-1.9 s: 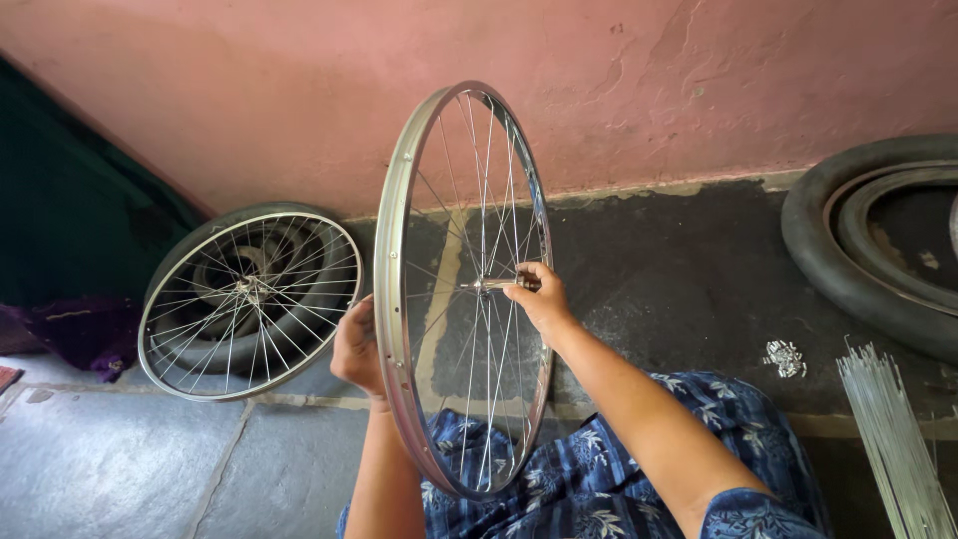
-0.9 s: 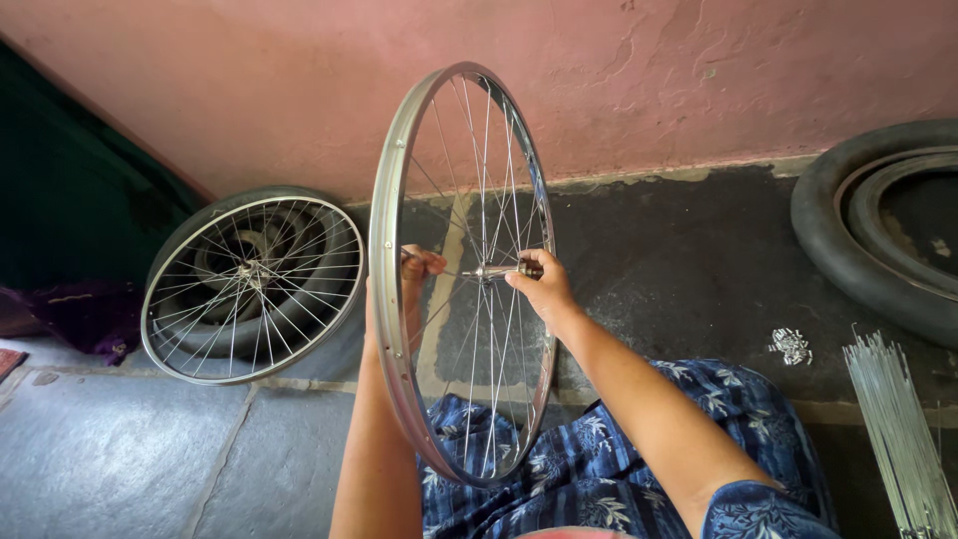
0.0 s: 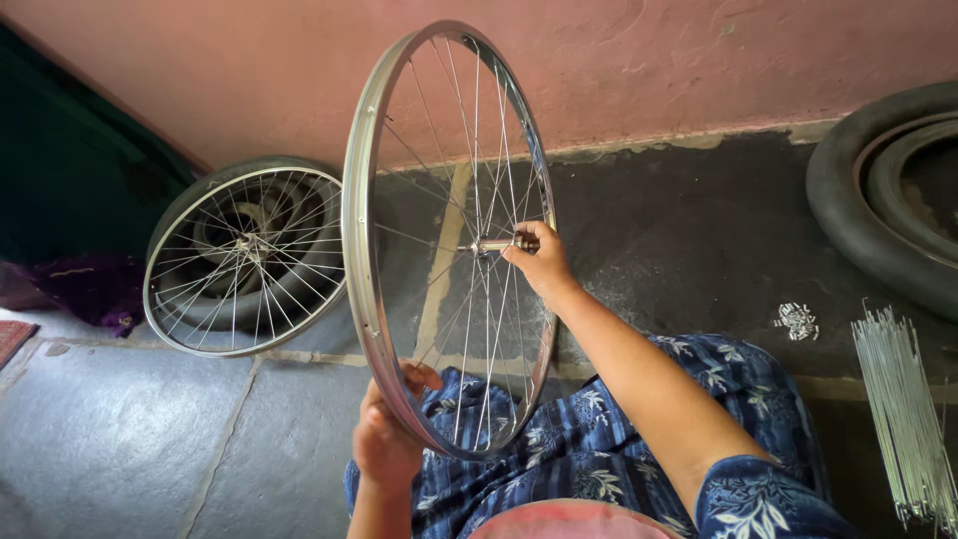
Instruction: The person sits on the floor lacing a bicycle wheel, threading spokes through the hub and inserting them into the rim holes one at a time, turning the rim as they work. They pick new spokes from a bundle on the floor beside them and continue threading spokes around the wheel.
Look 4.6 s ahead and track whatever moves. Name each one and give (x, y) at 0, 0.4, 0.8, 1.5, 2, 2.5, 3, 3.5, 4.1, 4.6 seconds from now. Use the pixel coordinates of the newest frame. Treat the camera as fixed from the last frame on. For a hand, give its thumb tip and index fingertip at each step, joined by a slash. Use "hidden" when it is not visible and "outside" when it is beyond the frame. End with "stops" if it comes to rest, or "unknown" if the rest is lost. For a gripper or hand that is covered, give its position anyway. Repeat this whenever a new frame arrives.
partly laced silver bicycle wheel: (457, 243) (469, 239) (461, 233) (475, 232) (505, 225) (529, 241) (528, 244) (526, 248) (523, 250) (520, 254)
left hand: (399, 400)/(416, 381) (441, 404)/(422, 380) (423, 405)/(408, 377) (430, 394)/(420, 368) (494, 353)/(491, 317) (569, 319)/(571, 288) (585, 306)/(588, 301) (575, 306)/(581, 305) (575, 285)/(582, 280) (574, 288)/(583, 282)
right hand: (504, 250)/(514, 230) (618, 287)/(628, 259) (806, 335)/(817, 323) (795, 339)/(796, 344) (787, 360)/(783, 350) (587, 449)/(579, 445) (592, 444)/(585, 439) (625, 435)/(618, 431) (631, 311)/(632, 297) (590, 303)/(577, 285)

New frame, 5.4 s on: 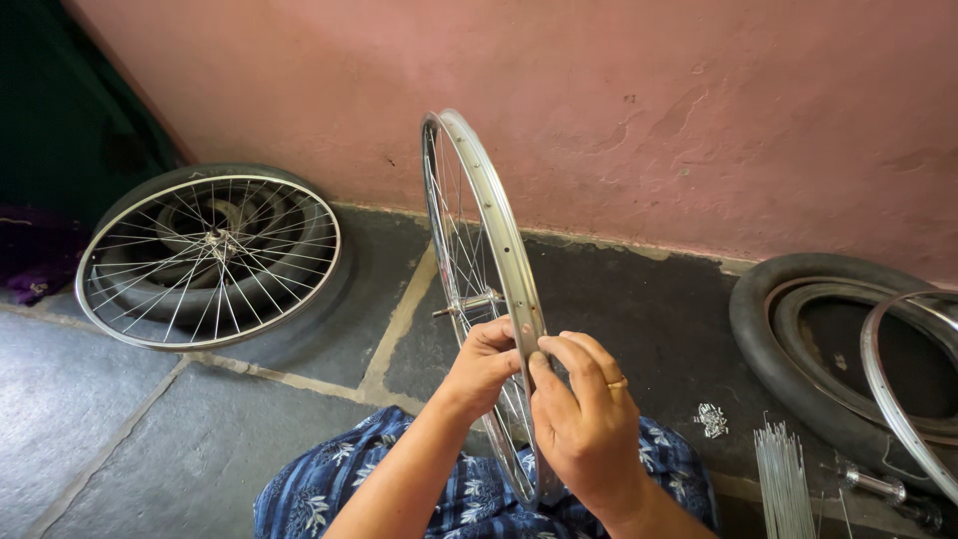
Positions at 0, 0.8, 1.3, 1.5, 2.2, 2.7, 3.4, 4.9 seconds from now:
partly laced silver bicycle wheel: (488, 304) (489, 303) (485, 303) (485, 303) (485, 302) (483, 303) (483, 303) (459, 288)
left hand: (529, 353)/(533, 347) (532, 353)/(542, 363) (529, 355)/(539, 368) (527, 363)/(534, 359) (529, 363)/(537, 368) (530, 364)/(537, 368) (511, 321)/(508, 312) (394, 383)/(396, 292)
right hand: (541, 380)/(533, 353) (520, 463)/(545, 443) (514, 464)/(536, 447) (516, 465)/(535, 448) (515, 467)/(531, 450) (515, 469)/(528, 452) (518, 459)/(525, 445) (474, 477)/(464, 459)

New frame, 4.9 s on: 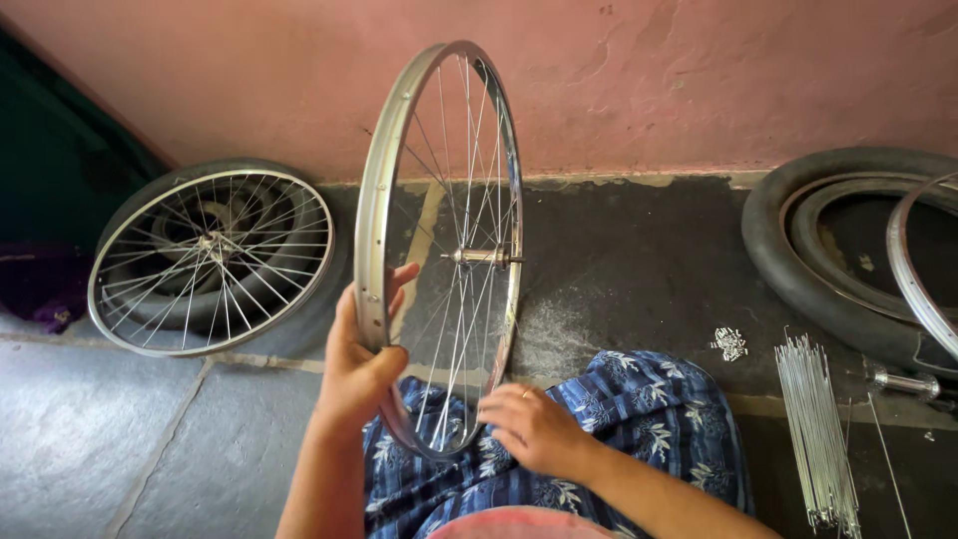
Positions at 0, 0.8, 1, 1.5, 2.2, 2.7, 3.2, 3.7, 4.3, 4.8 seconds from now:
partly laced silver bicycle wheel: (446, 253) (463, 233) (459, 236) (456, 245) (462, 241) (474, 243) (444, 251) (423, 254) (422, 246) (449, 242)
left hand: (397, 357)/(382, 268) (354, 298)/(381, 226) (358, 310)/(380, 238) (369, 343)/(378, 274) (401, 393)/(393, 345) (436, 356)/(393, 293) (384, 374)/(393, 327) (375, 417)/(377, 367) (359, 413)/(361, 364) (444, 377)/(434, 353)
right hand: (497, 431)/(485, 415) (483, 353)/(473, 346) (476, 299)/(456, 283) (466, 245)/(440, 207) (472, 239)/(467, 235) (476, 257)/(470, 253) (516, 331)/(514, 308) (728, 345)/(736, 331) (744, 350)/(746, 357) (711, 381)/(707, 374)

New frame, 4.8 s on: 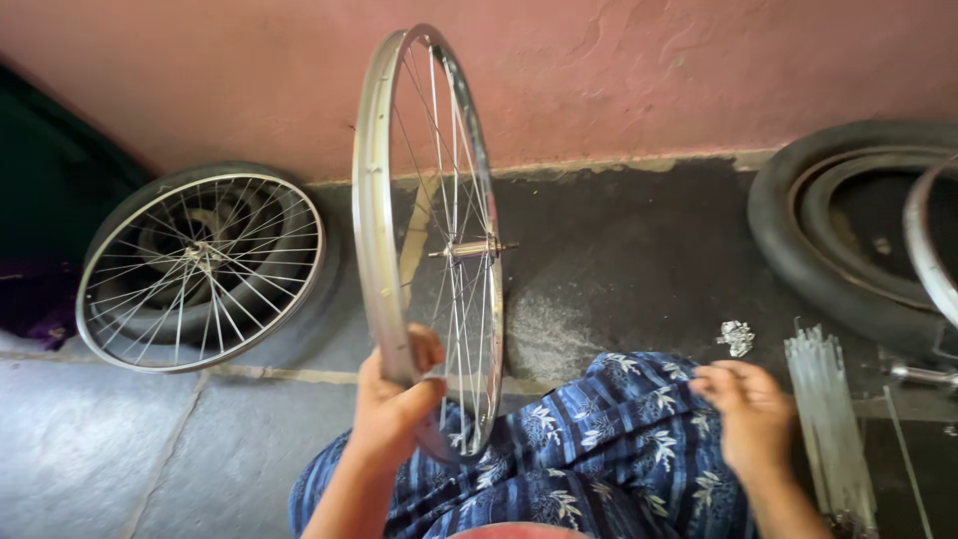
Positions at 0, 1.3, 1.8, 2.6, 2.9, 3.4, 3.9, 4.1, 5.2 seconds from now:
partly laced silver bicycle wheel: (437, 247) (477, 263) (483, 257) (472, 263) stops
left hand: (438, 389)/(427, 365) (533, 344)/(541, 343) (545, 330)/(556, 326) (543, 331)/(552, 325) (543, 330)/(551, 328) (547, 346)/(559, 341) (551, 348)/(565, 348) stops
right hand: (718, 374)/(714, 367) (557, 452)/(559, 441) (588, 357)/(587, 340) (561, 351)/(555, 338) (552, 355)/(547, 345) (559, 379)/(554, 362) (571, 391)/(587, 354) (570, 413)/(607, 365) (561, 413)/(594, 367)

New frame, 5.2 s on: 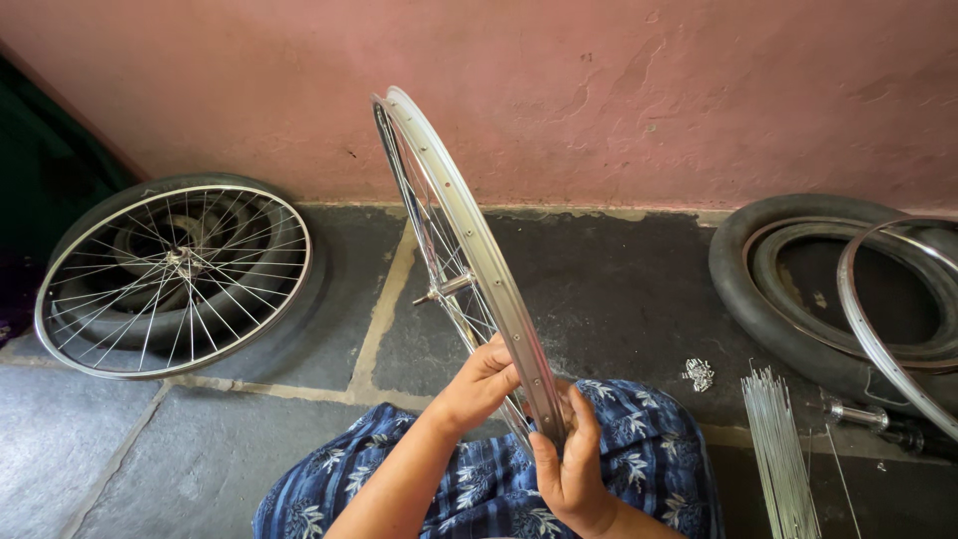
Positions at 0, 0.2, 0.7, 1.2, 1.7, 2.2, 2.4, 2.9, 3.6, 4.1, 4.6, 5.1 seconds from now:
partly laced silver bicycle wheel: (465, 281) (466, 281) (465, 283) (468, 282) (448, 268) (391, 253) (401, 247) (420, 240) (424, 243) (442, 232) (429, 245) (445, 239)
left hand: (530, 370)/(543, 374) (527, 373)/(539, 367) (526, 375)/(539, 377) (531, 375)/(541, 371) (433, 295)/(414, 257) (301, 214)/(297, 141) (290, 222)/(298, 144) (308, 212)/(324, 133) (388, 154)/(324, 76) (476, 179)/(441, 134) (452, 127)/(412, 118) (461, 145)/(426, 102)
right hand: (538, 436)/(572, 391) (537, 437)/(571, 391) (533, 439)/(567, 389) (535, 437)/(571, 388) (485, 438)/(521, 372) (535, 452)/(527, 413) (700, 452)/(715, 432) (753, 497)/(821, 492) (796, 511)/(808, 516) (784, 517)/(807, 519) unknown

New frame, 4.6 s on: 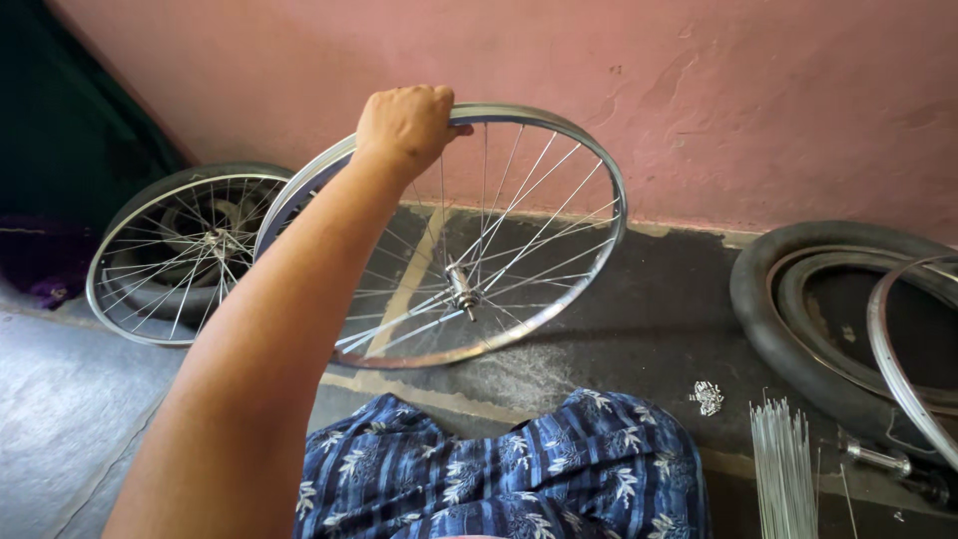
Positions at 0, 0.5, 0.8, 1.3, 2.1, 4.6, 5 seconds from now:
partly laced silver bicycle wheel: (445, 244) (461, 239) (457, 236) (457, 233) (479, 227) (461, 241) (470, 244)
thin steel spoke: hidden hidden hidden (549, 328) (524, 300) hidden hidden
left hand: (475, 131)/(437, 120) (483, 150)/(453, 106) (453, 152)/(449, 104) (452, 146)/(438, 106) (497, 144)/(483, 111) (453, 165)/(441, 118) (462, 167)/(465, 117)

